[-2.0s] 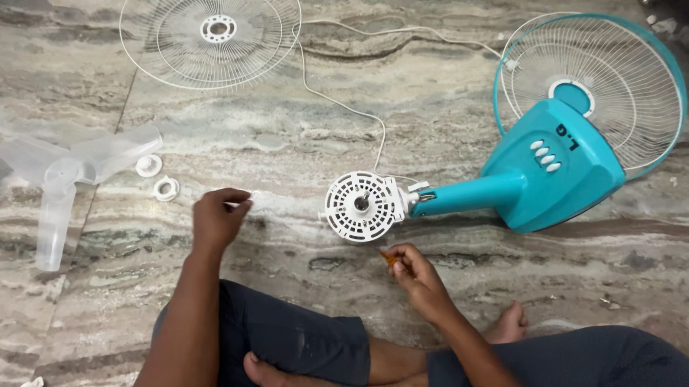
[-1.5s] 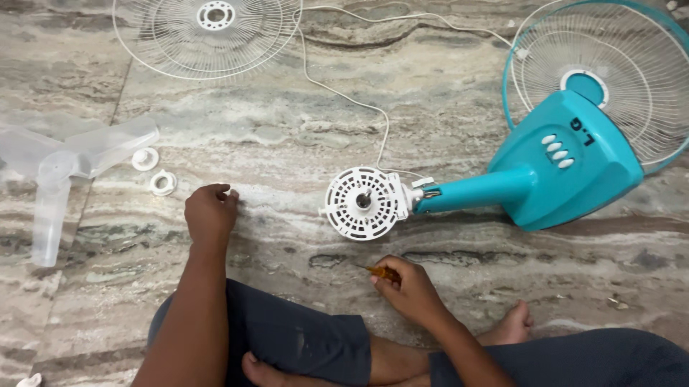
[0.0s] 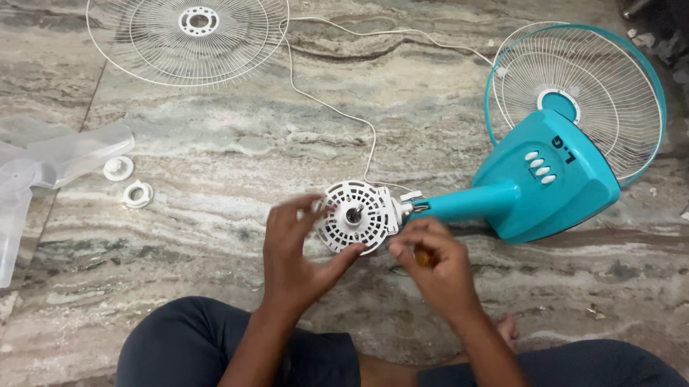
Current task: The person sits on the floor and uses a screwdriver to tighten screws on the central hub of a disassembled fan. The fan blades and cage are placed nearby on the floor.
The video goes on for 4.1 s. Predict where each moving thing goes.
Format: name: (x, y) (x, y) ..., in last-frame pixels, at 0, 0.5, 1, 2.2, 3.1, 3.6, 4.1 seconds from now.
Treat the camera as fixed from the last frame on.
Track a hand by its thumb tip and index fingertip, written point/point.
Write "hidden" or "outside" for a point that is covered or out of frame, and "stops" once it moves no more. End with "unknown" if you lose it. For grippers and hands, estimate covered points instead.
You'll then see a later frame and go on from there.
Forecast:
yellow-handled screwdriver: (424, 257) (388, 222) (378, 225) (374, 224) (391, 230) (376, 223) (367, 215)
left hand: (361, 247)/(333, 205) (373, 261)/(333, 181) (375, 265)/(334, 183) (372, 264)/(337, 195) stops
right hand: (393, 252)/(394, 246) (388, 226)/(379, 215) (388, 229)/(373, 216) (386, 226)/(374, 217) (379, 226)/(379, 220) (388, 225)/(372, 217) (387, 224)/(372, 222)

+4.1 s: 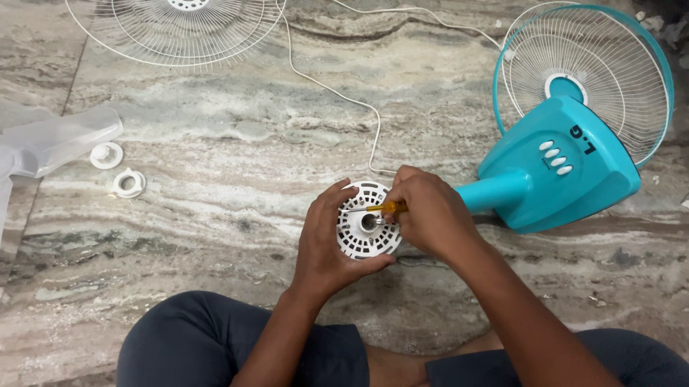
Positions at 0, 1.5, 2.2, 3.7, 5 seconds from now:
yellow-handled screwdriver: (383, 207) (398, 220) (505, 202) (488, 199) (461, 249)
left hand: (394, 262)/(357, 190) (393, 261)/(353, 187) (392, 257)/(338, 177) (393, 262)/(350, 180) (393, 272)/(353, 186)
right hand: (405, 217)/(389, 215) (397, 223)/(384, 214) (478, 198)/(472, 197) (463, 177)/(462, 192) (436, 241)/(430, 236)

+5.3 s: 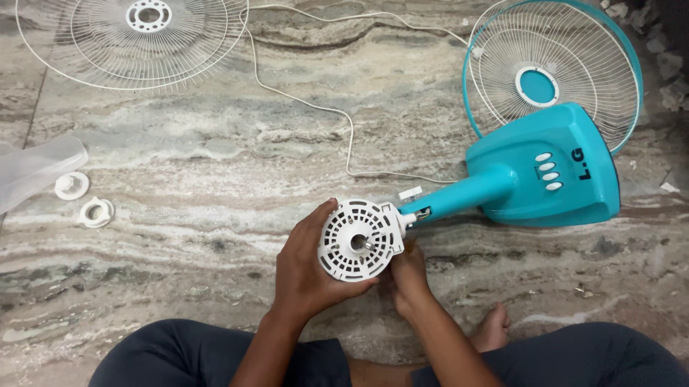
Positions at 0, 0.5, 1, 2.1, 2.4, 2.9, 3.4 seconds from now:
yellow-handled screwdriver: (428, 258) (384, 275) (377, 278) (413, 250) (399, 243) (387, 240) (360, 240)
left hand: (372, 280)/(332, 200) (370, 272)/(332, 199) (373, 269)/(334, 197) (379, 269)/(358, 225) stops
right hand: (396, 239)/(389, 243) (353, 244)/(361, 230) (360, 238)/(367, 230) (382, 236)/(381, 222) (373, 237)/(375, 225) (376, 236)/(369, 222) (383, 224)/(374, 222)

